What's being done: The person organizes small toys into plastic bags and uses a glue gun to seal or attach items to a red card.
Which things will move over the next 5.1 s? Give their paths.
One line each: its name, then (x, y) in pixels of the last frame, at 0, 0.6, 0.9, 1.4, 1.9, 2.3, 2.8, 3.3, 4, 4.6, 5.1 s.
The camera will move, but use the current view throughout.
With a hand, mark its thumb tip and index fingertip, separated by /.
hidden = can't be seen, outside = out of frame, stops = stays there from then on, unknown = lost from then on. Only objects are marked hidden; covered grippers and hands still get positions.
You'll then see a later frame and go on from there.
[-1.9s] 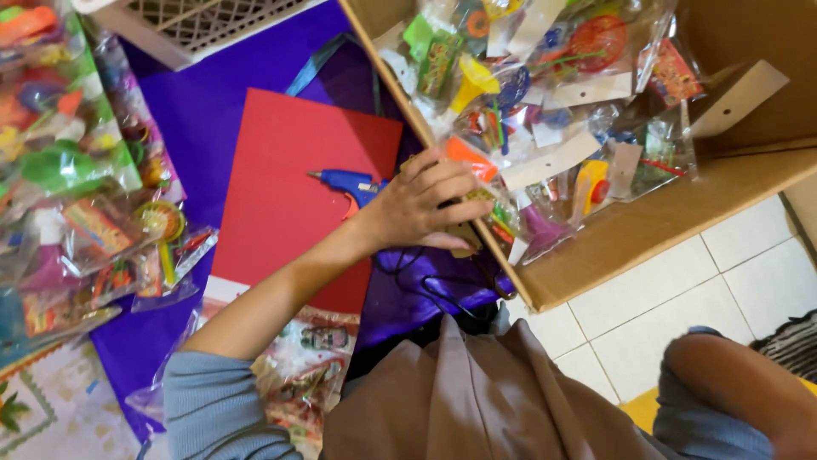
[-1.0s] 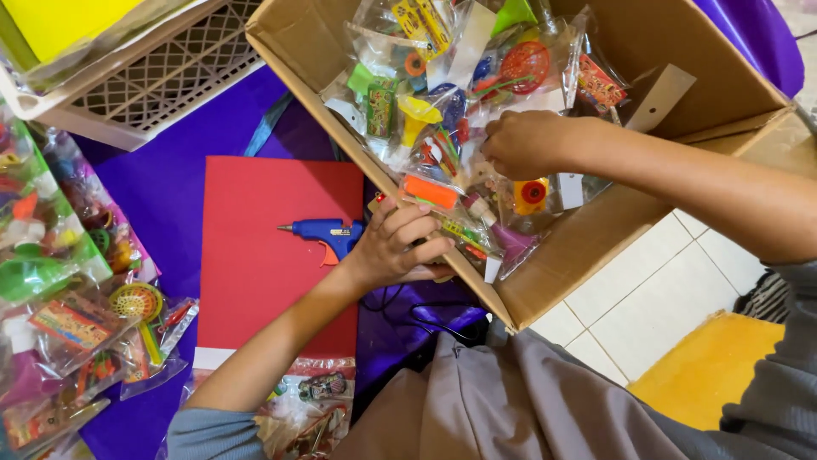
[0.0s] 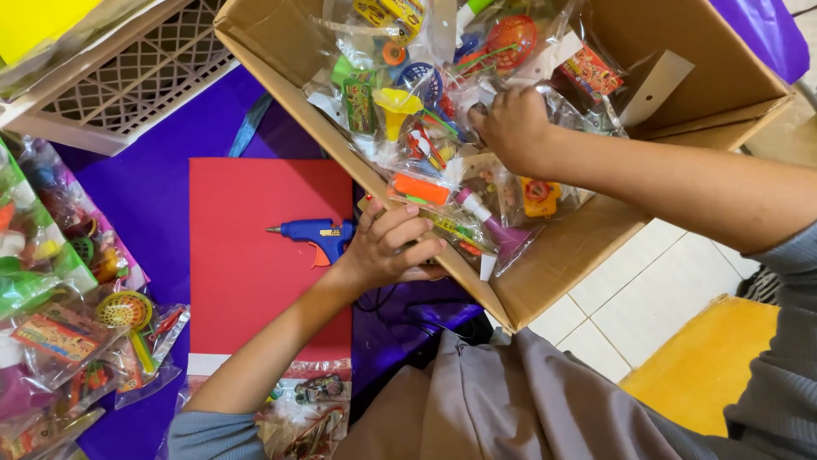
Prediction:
large cardboard box: (500, 130) (502, 128) (504, 128) (507, 124) (509, 128) (513, 123) (421, 146) stops
blue hot glue gun: (317, 235) (317, 235) (317, 235) (317, 235) (317, 235) (317, 235) (317, 235) (317, 235) (317, 235) (322, 220) (279, 247)
small clear bag with multicolored toy: hidden hidden hidden hidden hidden hidden (448, 257) (315, 336) (179, 389) (168, 385) (152, 412)
left hand: (451, 265)/(442, 241) (449, 262)/(438, 242) (449, 263)/(440, 240) (450, 263)/(440, 236) (451, 267)/(440, 238) (442, 261)/(444, 230) (374, 296)/(368, 240) (282, 328)/(276, 307) (151, 394)/(175, 356) (135, 393)/(119, 374) (97, 396)/(103, 378)
right hand: (496, 132)/(491, 124) (485, 155)/(481, 147) (480, 143)/(477, 137) (492, 139)/(469, 130) (495, 131)/(464, 144) (512, 148)/(473, 162) (485, 247)/(465, 238) (343, 331)/(322, 321) (262, 323)/(244, 316) (321, 258)/(366, 242) (305, 282)/(304, 266)

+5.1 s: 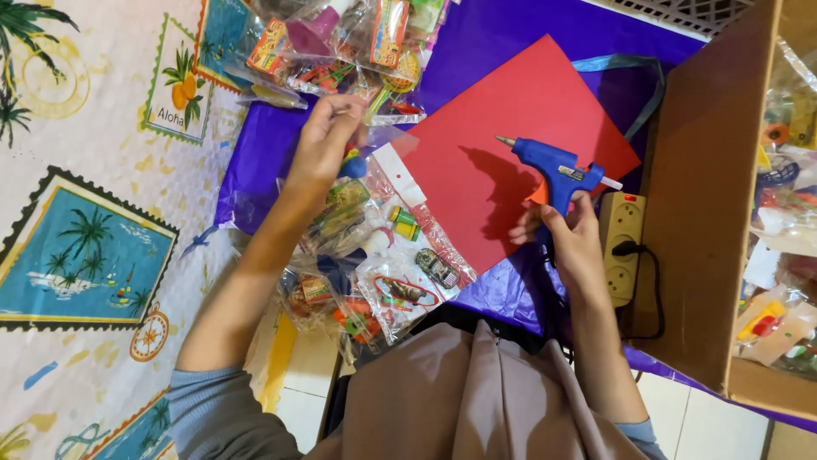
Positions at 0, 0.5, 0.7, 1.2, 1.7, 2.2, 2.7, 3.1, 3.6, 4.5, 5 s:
blue hot glue gun: (554, 167) (506, 159) (484, 153) (455, 158) (449, 158) (446, 157) (446, 156) (443, 156) (441, 157) (438, 157) (465, 150)
small clear bag with multicolored toy: (355, 161) (372, 175) (386, 186) hidden hidden hidden hidden hidden hidden hidden (388, 193)
left hand: (354, 109)/(361, 103) (386, 138)/(371, 128) (402, 162)/(389, 139) (386, 158)/(386, 153) (399, 174)/(390, 160) (399, 173)/(390, 160) (399, 173)/(388, 160) (401, 173)/(389, 159) (401, 172)/(388, 159) (397, 168)/(388, 160) (386, 159)/(396, 145)
right hand: (541, 208)/(551, 197) (484, 192)/(478, 200) (468, 174)/(462, 178) (442, 177)/(443, 178) (440, 177)/(449, 182) (438, 175)/(448, 181) (441, 175)/(450, 183) (439, 179)/(449, 186) (437, 179)/(446, 185) (432, 180)/(445, 184) (458, 177)/(471, 187)

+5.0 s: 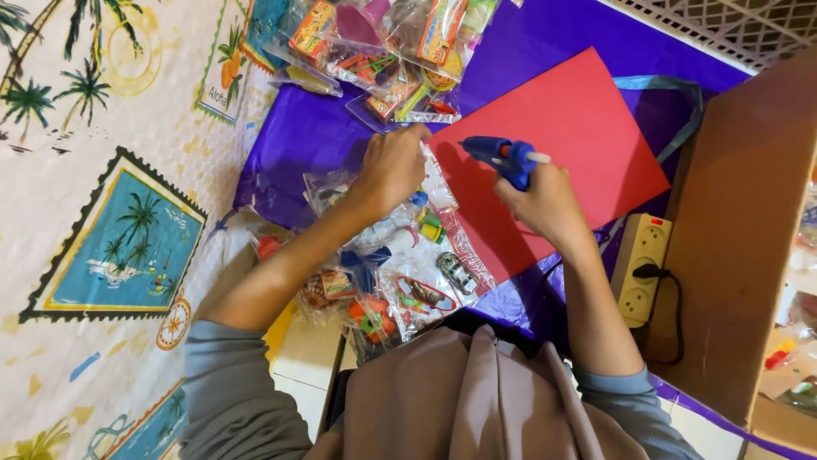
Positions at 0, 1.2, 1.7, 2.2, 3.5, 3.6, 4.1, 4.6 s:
blue hot glue gun: (503, 157) (509, 171) (508, 171) (506, 173) (508, 160) (500, 164) (521, 153) (493, 176)
small clear bag with multicolored toy: (416, 192) (426, 177) (428, 179) (433, 180) (437, 181) (439, 180) (436, 177) (417, 153)
left hand: (418, 157)/(429, 144) (426, 147)/(430, 149) (437, 152)/(429, 144) (442, 168)/(434, 148) (453, 200)/(438, 151) (450, 203)/(437, 155) (446, 179)/(433, 159) (446, 144)/(429, 153)
right hand: (497, 184)/(507, 194) (500, 194)/(506, 205) (498, 196)/(504, 205) (496, 194)/(499, 201) (472, 170)/(476, 178) (469, 172)/(474, 182) (488, 168)/(490, 169) (479, 192)/(497, 204)

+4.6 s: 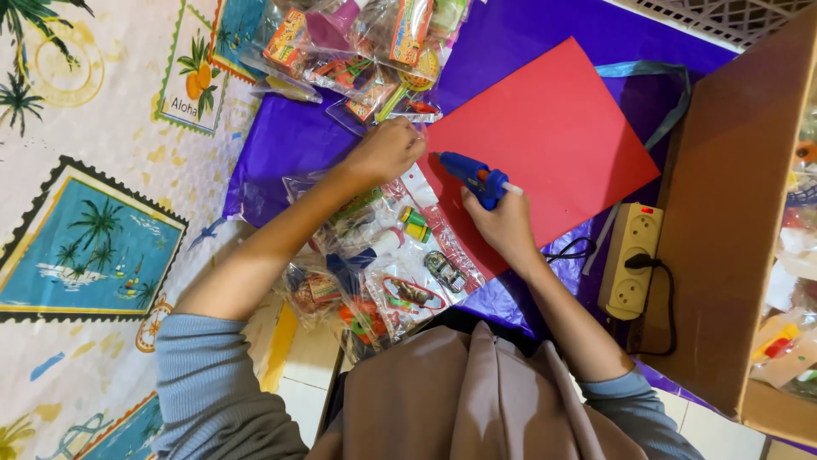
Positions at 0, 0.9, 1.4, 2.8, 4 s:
blue hot glue gun: (475, 176) (461, 172) (461, 173) (509, 203) (503, 195)
left hand: (428, 146)/(414, 156) (427, 141)/(414, 153) (425, 143)/(414, 154) (431, 180)/(420, 161) (431, 154)/(425, 147)
right hand: (461, 193)/(480, 204) (453, 192)/(465, 193) (450, 194)/(467, 200) (496, 227)/(522, 240) (491, 214)/(513, 225)

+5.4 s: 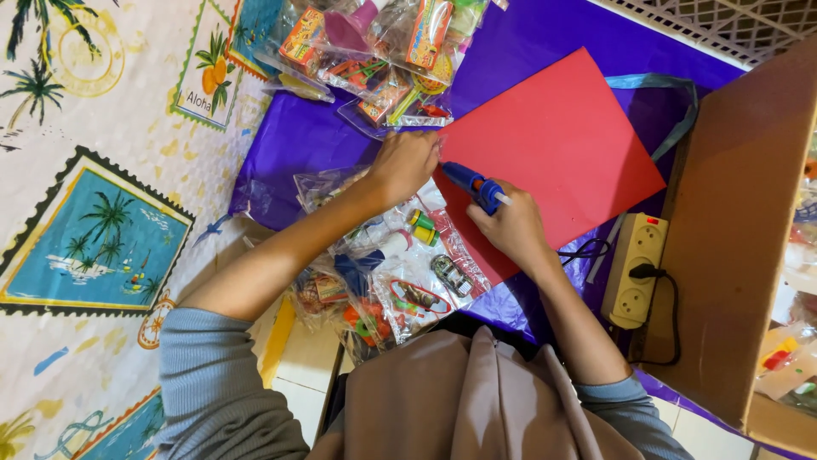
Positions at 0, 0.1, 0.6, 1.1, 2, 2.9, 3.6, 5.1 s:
blue hot glue gun: (475, 185) (475, 185) (475, 185) (469, 189) (518, 201) (521, 200) (518, 210) (486, 200)
left hand: (437, 151)/(435, 149) (437, 151)/(435, 150) (435, 151)/(434, 149) (434, 153)/(435, 151) (444, 191)/(440, 169) (447, 199)/(443, 169) (452, 177)/(441, 177) (448, 166)/(441, 175)
right hand: (469, 208)/(483, 203) (470, 207)/(483, 203) (474, 210)/(489, 210) (468, 216)/(481, 212) (511, 228)/(523, 226) (509, 222)/(524, 227) (508, 228)/(524, 238) (484, 222)/(494, 211)

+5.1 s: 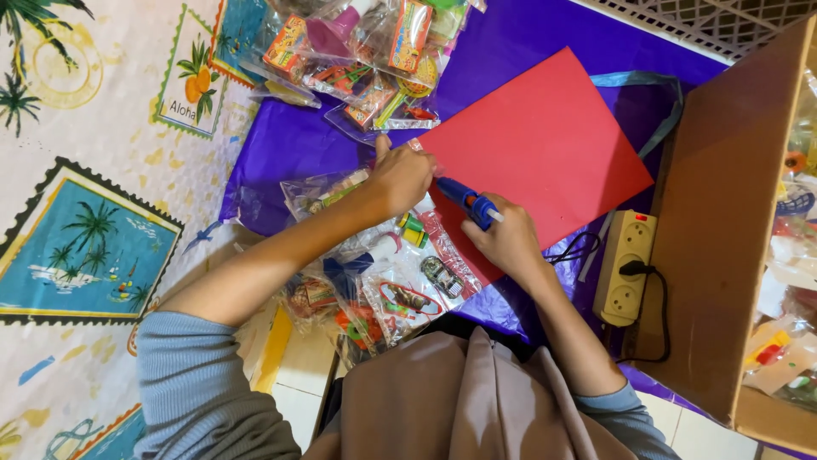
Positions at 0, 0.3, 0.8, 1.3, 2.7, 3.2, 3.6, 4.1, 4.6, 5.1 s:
blue hot glue gun: (468, 202) (470, 202) (465, 216) (500, 212) (474, 209) (470, 209) (471, 210) (470, 207) (472, 210) (475, 217)
left hand: (430, 169)/(424, 178) (430, 169)/(423, 178) (433, 171)/(425, 177) (432, 190)/(431, 179) (432, 178)/(425, 181) stops
right hand: (467, 224)/(476, 213) (467, 227)/(478, 217) (468, 242)/(477, 221) (494, 238)/(503, 227) (462, 228)/(477, 219) (459, 228)/(475, 220) (461, 233)/(475, 222) (461, 229)/(474, 219) (463, 233)/(476, 226) (468, 242)/(480, 230)

